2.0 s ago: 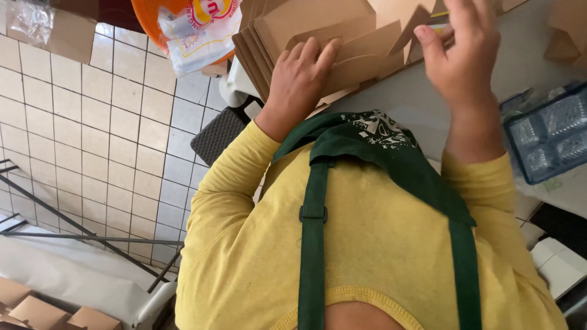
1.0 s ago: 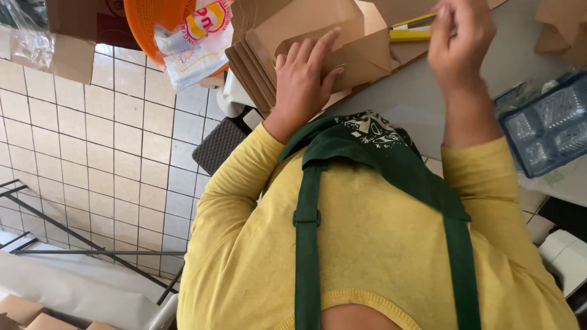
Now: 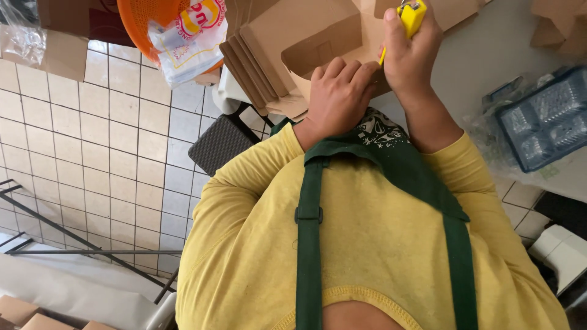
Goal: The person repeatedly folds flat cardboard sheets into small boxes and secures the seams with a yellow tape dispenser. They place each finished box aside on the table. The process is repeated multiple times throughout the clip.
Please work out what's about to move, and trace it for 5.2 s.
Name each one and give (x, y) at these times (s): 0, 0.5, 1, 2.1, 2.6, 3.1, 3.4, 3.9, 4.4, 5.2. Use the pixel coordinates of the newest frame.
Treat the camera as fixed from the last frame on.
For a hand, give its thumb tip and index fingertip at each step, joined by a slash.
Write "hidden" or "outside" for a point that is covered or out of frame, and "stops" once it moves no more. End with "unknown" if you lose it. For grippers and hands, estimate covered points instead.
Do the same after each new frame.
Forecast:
yellow stapler: (405, 25) (406, 27) (391, 49) (376, 15) stops
brown cardboard box: (344, 53) (346, 60) (351, 58) (288, 12) (301, 15) (310, 19) (306, 22) (382, 30) (358, 32) hidden
clear plastic compartment tray: (548, 121) (548, 121) (548, 121) (548, 121) (548, 121) (556, 122) (574, 135) (466, 23) (377, 39) hidden
left hand: (374, 87)/(376, 65) (346, 94)/(340, 97) (363, 96)/(355, 100) (258, 58)/(269, 42) (278, 57)/(291, 38) (285, 65)/(300, 42) (282, 64)/(295, 45) (347, 63)/(324, 15) (322, 58)/(299, 8) outside
right hand: (392, 12)/(398, 16) (400, 12)/(402, 27) (377, 32)/(383, 40) (396, 51)/(414, 27) (504, 153)/(502, 143) (514, 150)/(513, 149) (571, 141)/(580, 141) (400, 70)/(406, 59) (536, 99)/outside outside

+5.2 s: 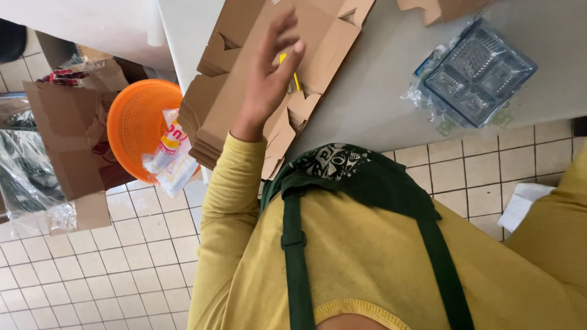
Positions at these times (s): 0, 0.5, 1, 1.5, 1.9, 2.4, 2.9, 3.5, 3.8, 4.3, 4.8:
yellow stapler: (290, 72) (290, 72) (307, 58) (374, 90) (367, 101) (367, 101) (367, 101) (367, 101) (367, 101) (381, 92) (389, 87)
brown cardboard box: (266, 69) (266, 69) (266, 69) (256, 85) (264, 69) (273, 81) (273, 87) (271, 86) (279, 88) (283, 84) (286, 83)
left hand: (302, 52)/(288, 17) (305, 135)/(293, 117) (304, 136)/(297, 118) (283, 139)/(282, 135) (203, 137)/(192, 135) (255, 98)/(236, 85) (268, 100)/(259, 101) (286, 103)/(281, 104) (281, 114)/(283, 94) (314, 119)/(314, 115) (317, 114)/(320, 89)

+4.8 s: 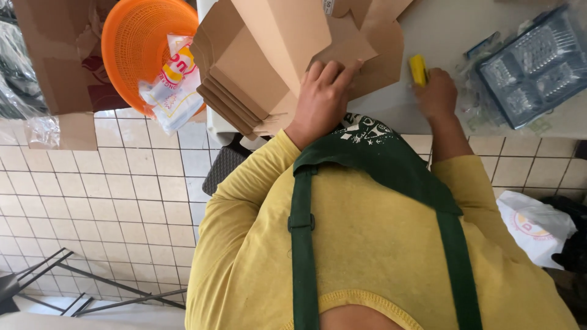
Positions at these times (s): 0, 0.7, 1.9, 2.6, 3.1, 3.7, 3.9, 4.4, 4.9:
yellow stapler: (418, 71) (392, 41) (386, 38) (402, 82) stops
brown cardboard box: (335, 44) (333, 43) (332, 43) (311, 35) (345, 51) (334, 63) (328, 66) (327, 67) (323, 67)
left hand: (347, 86)/(360, 58) (355, 94)/(371, 67) (355, 95)/(360, 84) (300, 99)/(244, 76) (270, 83)/(247, 56) (282, 83)/(269, 71) (305, 77)/(294, 85) (302, 68)/(291, 73) (314, 83)/(312, 73)
right hand: (412, 85)/(430, 72) (383, 21)/(391, 32) (397, 7)/(384, 20) (384, 74)/(410, 38) (350, 79)/(339, 67) (349, 96)/(340, 67) (334, 107)/(332, 78) (329, 91)/(333, 89) (326, 92)/(324, 85)

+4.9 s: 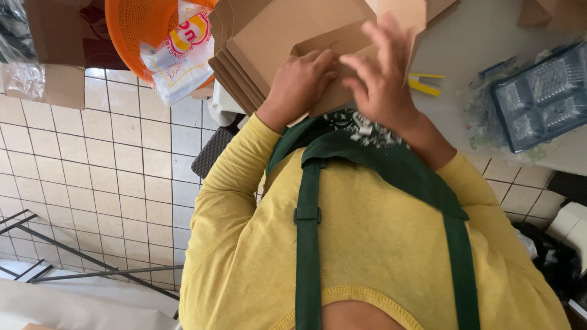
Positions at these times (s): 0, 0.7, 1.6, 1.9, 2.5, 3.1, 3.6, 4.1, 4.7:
yellow stapler: (424, 83) hidden (466, 70) (428, 44) (403, 55) (398, 95) (463, 45) (421, 83) (421, 83)
brown cardboard box: (349, 57) (367, 55) (367, 51) (363, 53) (362, 59) (375, 58) (293, 15) outside outside
left hand: (338, 72)/(337, 61) (358, 80)/(355, 68) (371, 84)/(378, 59) (385, 95)/(394, 72) (367, 99)/(361, 100) (351, 70)/(349, 62) (271, 39)/(283, 41) (282, 52)/(285, 19) (269, 49)/(279, 29)
right hand: (350, 83)/(349, 75) (399, 48)/(410, 41) (438, 71)/(448, 53) (414, 29)/(411, 44) (391, 39)/(387, 57) (385, 101)/(395, 79) (427, 55)/(442, 41) (463, 100)/(481, 88) (503, 130)/(501, 128)

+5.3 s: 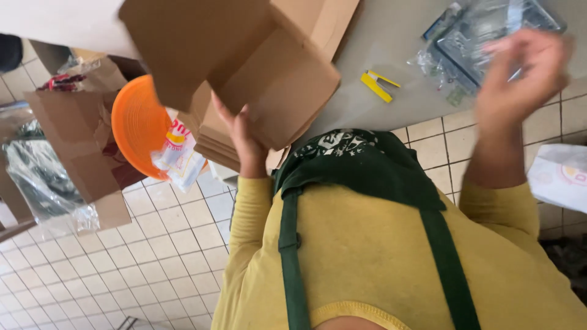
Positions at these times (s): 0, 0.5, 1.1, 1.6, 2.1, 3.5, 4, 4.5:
brown cardboard box: (252, 69) (288, 57) (338, 55) hidden hidden hidden hidden hidden
brown cardboard box: (316, 20) (316, 20) (316, 20) (316, 20) (316, 20) (280, 57) (301, 59) (303, 59)
clear plastic compartment tray: (500, 41) (276, 61) hidden hidden hidden hidden hidden hidden
left hand: (246, 111)/(218, 87) (262, 96)/(229, 74) (317, 70)/(302, 28) (300, 96)/(287, 76) (303, 93)/(288, 79) (240, 68)/(232, 65) (282, 73)/(273, 79) (283, 72)/(277, 84)
right hand: (508, 44)/(511, 40) (288, 115)/(290, 108) (392, 77)/(424, 49) unknown

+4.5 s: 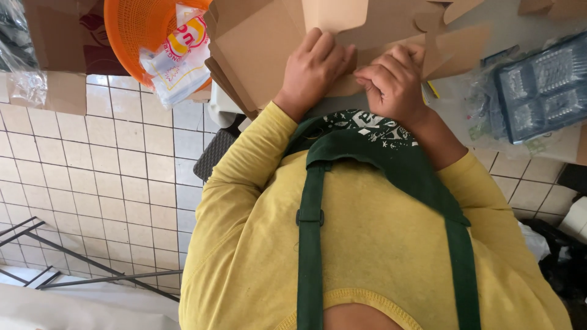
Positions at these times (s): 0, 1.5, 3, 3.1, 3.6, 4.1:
yellow stapler: (431, 89) (431, 89) (448, 35) (436, 38) (428, 40) (439, 69)
brown cardboard box: (376, 41) (381, 39) (376, 32) (375, 33) (371, 32) (322, 12)
left hand: (347, 45)/(334, 54) (384, 71)/(384, 61) (378, 92)/(397, 67) (380, 92)/(403, 68) (383, 90)/(402, 97) (316, 64)/(269, 11)
right hand: (358, 76)/(362, 75) (436, 55)/(445, 50) (458, 4)/(442, 18) (452, 9)/(436, 15) (433, 13)/(421, 30) (423, 73)/(449, 60)

